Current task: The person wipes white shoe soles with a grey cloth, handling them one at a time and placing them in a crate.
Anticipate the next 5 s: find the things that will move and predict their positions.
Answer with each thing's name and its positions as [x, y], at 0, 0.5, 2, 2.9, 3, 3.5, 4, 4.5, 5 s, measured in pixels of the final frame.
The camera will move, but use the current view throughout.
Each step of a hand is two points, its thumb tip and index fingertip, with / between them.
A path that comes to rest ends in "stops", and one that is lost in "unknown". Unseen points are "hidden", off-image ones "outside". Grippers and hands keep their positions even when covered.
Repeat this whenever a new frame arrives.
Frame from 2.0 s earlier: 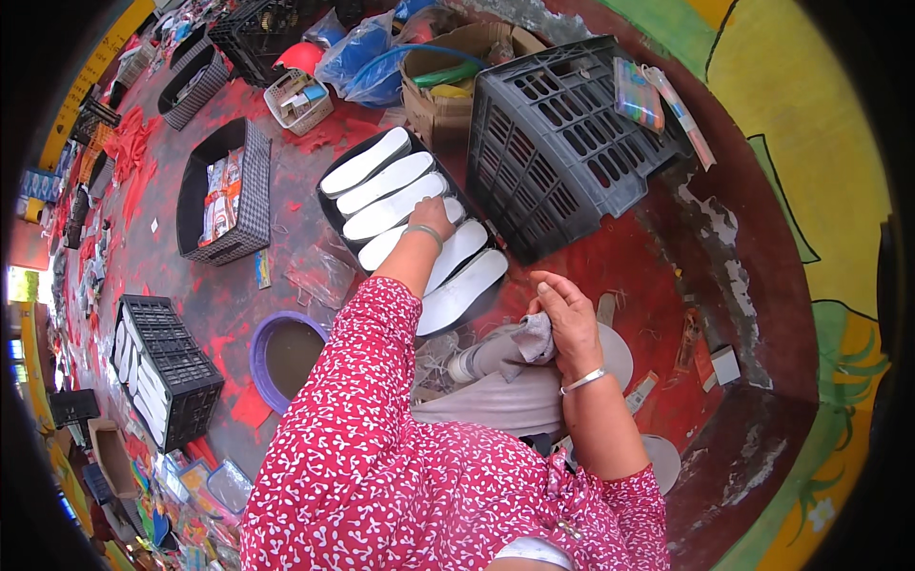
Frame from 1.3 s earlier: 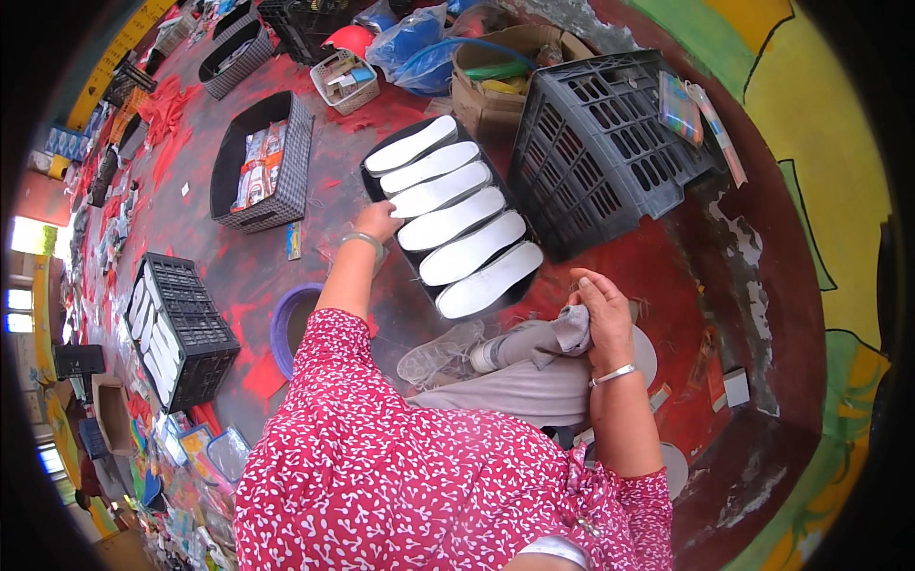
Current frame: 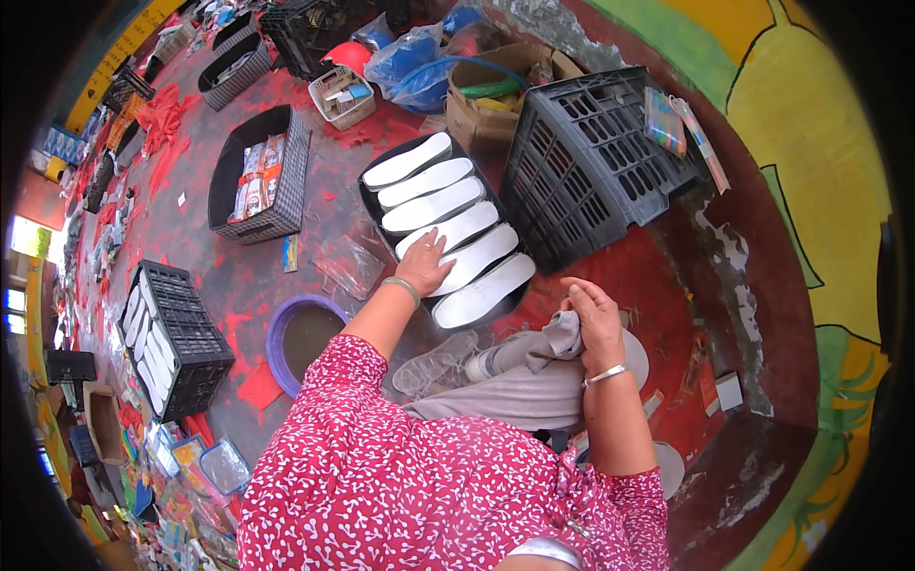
grey cloth: [563, 335] [560, 333] [623, 367] [621, 370] [620, 370] [617, 380] [684, 503] outside [715, 457]
right hand: [573, 286]/[563, 283] [569, 285]/[558, 281] [649, 325]/[628, 309] [645, 326]/[621, 313] [645, 328]/[621, 314] [639, 336]/[614, 321] [733, 490]/[732, 472] outside [755, 453]/[760, 433]

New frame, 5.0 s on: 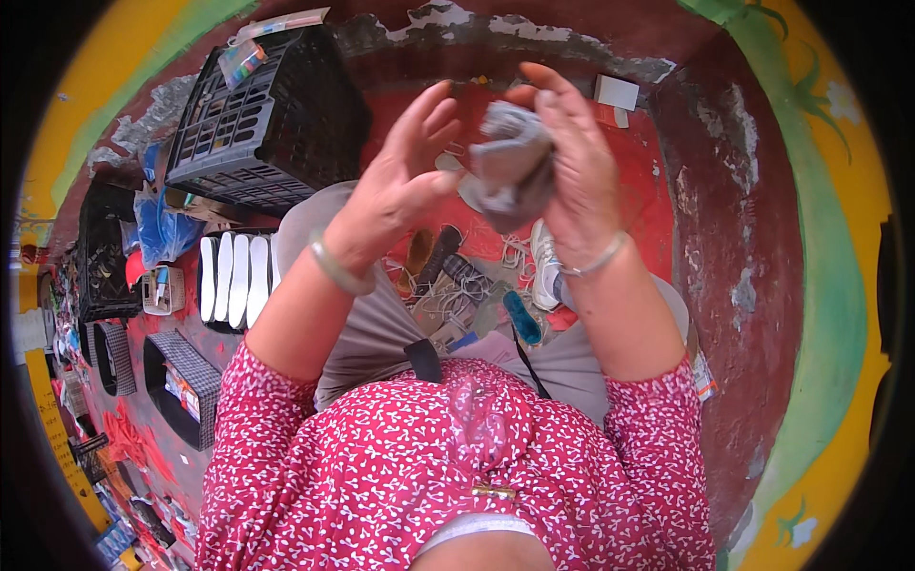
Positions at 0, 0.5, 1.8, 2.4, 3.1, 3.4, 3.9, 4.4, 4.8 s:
grey cloth: [512, 161] [376, 89] [388, 115] [393, 114] [393, 114] [376, 113] [390, 111] [401, 111] [386, 113]
dark plaid insole: [466, 276] [466, 276] [474, 243] [521, 210] [557, 199] [529, 269] [505, 283] [499, 288] [528, 233]
dark brown insole: [439, 256] [439, 256] [439, 256] [452, 255] [462, 177] [451, 292] [444, 313] [438, 314] [462, 242]
khaki insole: hidden [400, 245] [400, 245] [400, 245] [400, 245] [400, 245] [400, 245] [399, 272] [414, 212]
left hand: [451, 171]/[439, 91] [353, 62]/[369, 59] [365, 87]/[384, 86] [373, 83]/[390, 83] [371, 73]/[378, 74] [363, 71]/[363, 79] [375, 73]/[380, 75] [387, 71]/[395, 74] [366, 78]/[376, 80]
right hand: [550, 90]/[531, 71] [466, 211]/[467, 207] [469, 232]/[470, 234] [493, 245]/[481, 242] [536, 188]/[529, 180] [498, 280]/[489, 279] [468, 300]/[463, 298] [456, 307]/[452, 305] [489, 247]/[492, 242]

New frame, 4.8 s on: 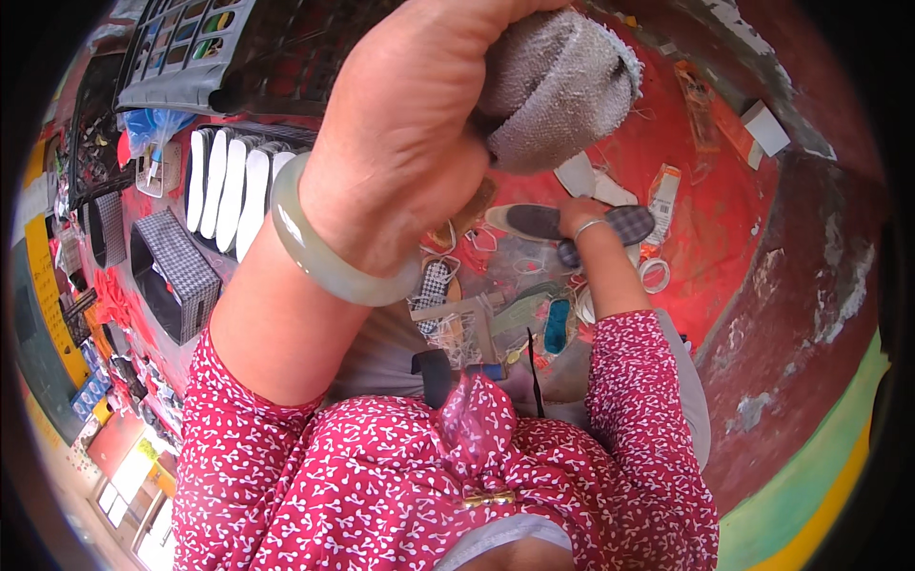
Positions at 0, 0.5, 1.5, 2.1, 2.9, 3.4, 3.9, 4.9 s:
grey cloth: [560, 89] [632, 157] [588, 117] [553, 83] [616, 229] [610, 217] [598, 234] [643, 233]
pair of white insoles with green backing: hidden hidden [524, 338] [524, 338] [507, 303] [517, 310] outside hidden
dark plaid insole: [609, 234] [627, 204] [635, 203] [637, 217] stops
dark brown insole: [536, 221] [542, 222] [555, 225] [559, 226] [559, 226] [559, 226] hidden hidden
khaki insole: [503, 218] [520, 227] [542, 240] [538, 233] [538, 233] [538, 233] hidden hidden
black and white checked insole: [432, 290] [432, 290] [581, 182] [595, 203] stops
left hand: outside [603, 43]/[645, 80] [600, 27]/[603, 32] [563, 15]/[569, 27] [653, 168]/[653, 167] [650, 153]/[651, 161] [655, 228]/[697, 216] [691, 138]/[711, 161]
right hand: [559, 221]/[563, 213] [434, 256]/[429, 232] [654, 219]/[653, 223] [739, 337]/[744, 324] [532, 278]/[535, 257] [554, 298]/[550, 291] [733, 394]/[730, 401] [641, 236]/[678, 209]

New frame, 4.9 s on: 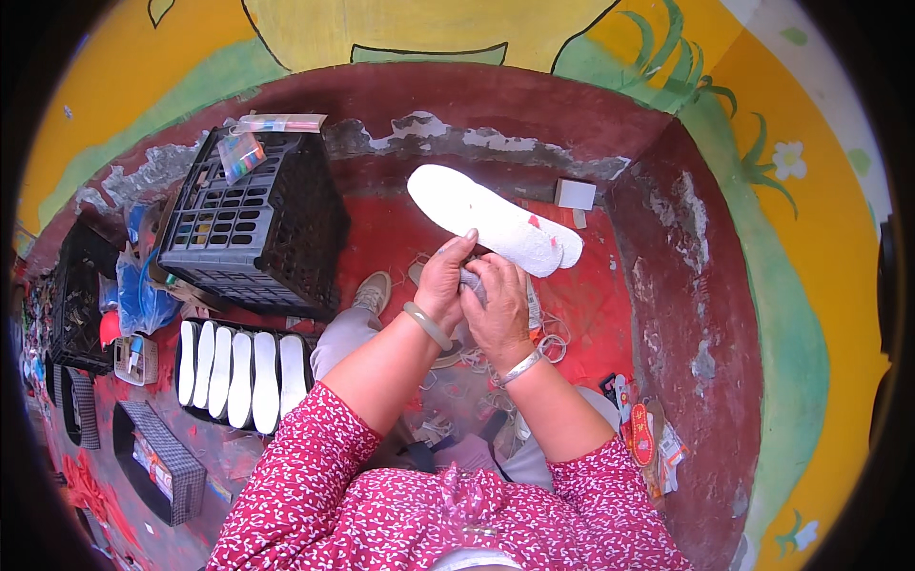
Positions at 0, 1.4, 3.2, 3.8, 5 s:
grey cloth: [473, 285] [541, 307] [568, 315] [524, 321] [569, 306]
pair of white insoles with green backing: [493, 218] [542, 258] [550, 253] [521, 272] [542, 296]
left hand: [468, 234]/[486, 236] [515, 258]/[507, 254] [494, 245]/[511, 220] [504, 251]/[526, 260] [530, 286]/[536, 277]
right hand: [471, 286]/[475, 262] [542, 276]/[546, 293] [581, 263]/[568, 250] [527, 271]/[520, 274] [569, 252]/[566, 237]

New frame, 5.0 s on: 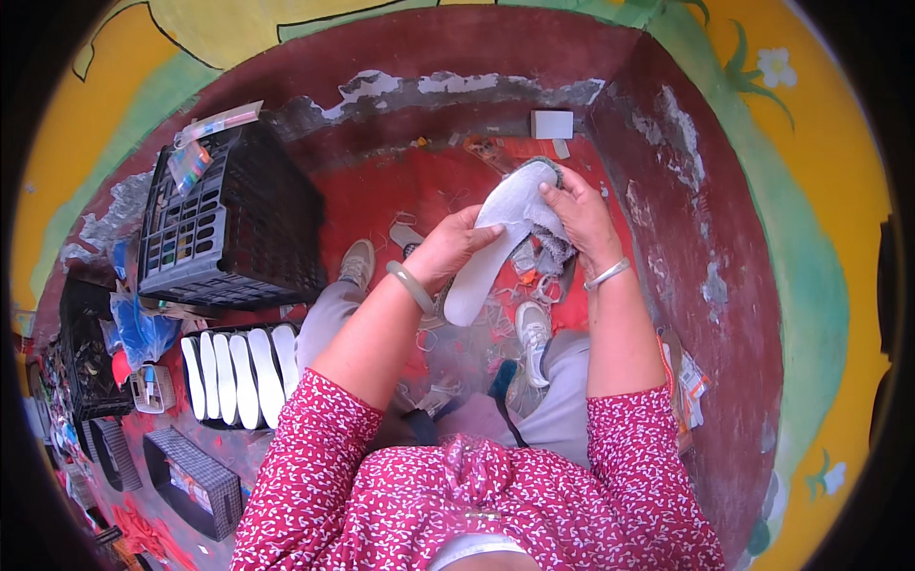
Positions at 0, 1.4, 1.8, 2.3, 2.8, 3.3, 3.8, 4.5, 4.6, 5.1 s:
grey cloth: [550, 243] [596, 249] [593, 249] [496, 285] [498, 293] [512, 248] [499, 263] [553, 241] [513, 235] [498, 275]
pair of white insoles with green backing: [496, 240] [521, 186] [509, 180] [413, 180] [415, 183] [426, 186] [440, 200] [439, 196] [435, 194] [424, 207]
left hand: [503, 228]/[510, 217] [451, 185]/[443, 154] [451, 191]/[426, 137] [416, 168]/[431, 148] [401, 163]/[442, 152] [389, 159]/[424, 145] [407, 164]/[463, 167] [410, 169]/[460, 175] [415, 169]/[456, 175] [387, 167]/[418, 173]
right hand: [539, 183]/[535, 168] [603, 184]/[597, 183] [594, 192]/[586, 189] [480, 224]/[467, 226] [477, 232]/[466, 230] [532, 219]/[514, 178] [493, 235]/[500, 215] [485, 247]/[478, 233] [475, 256]/[470, 240] [492, 256]/[479, 204]

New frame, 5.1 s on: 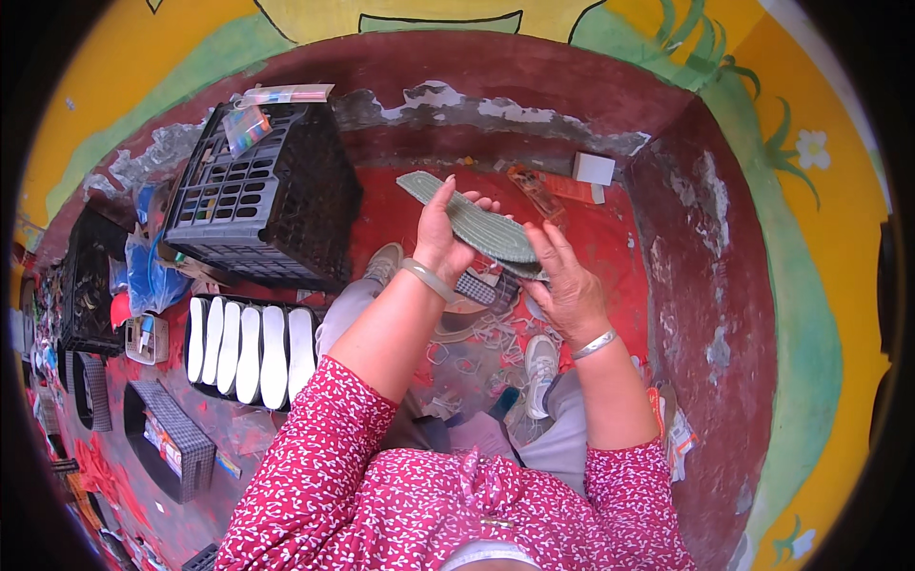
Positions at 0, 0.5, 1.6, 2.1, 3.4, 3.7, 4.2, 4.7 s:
grey cloth: [536, 303] [548, 287] [593, 297] [581, 325] [411, 424] [427, 417] [388, 430] [449, 407]
pair of white insoles with green backing: [479, 226] [503, 215] [530, 207] [514, 265] [350, 362] [368, 364] [340, 363] [246, 355]
left hand: [450, 179]/[477, 192] [444, 173]/[478, 181] [463, 179]/[468, 166] [479, 209]/[482, 191] [347, 390]/[344, 354] [360, 390]/[361, 357] [352, 387]/[347, 361] [259, 351]/[261, 345]
right hand: [532, 284]/[533, 233] [553, 254]/[551, 242] [611, 236]/[595, 230] [558, 302]/[553, 302] [381, 391]/[375, 388] [396, 387]/[391, 387] [367, 400]/[370, 395] [426, 358]/[414, 342]

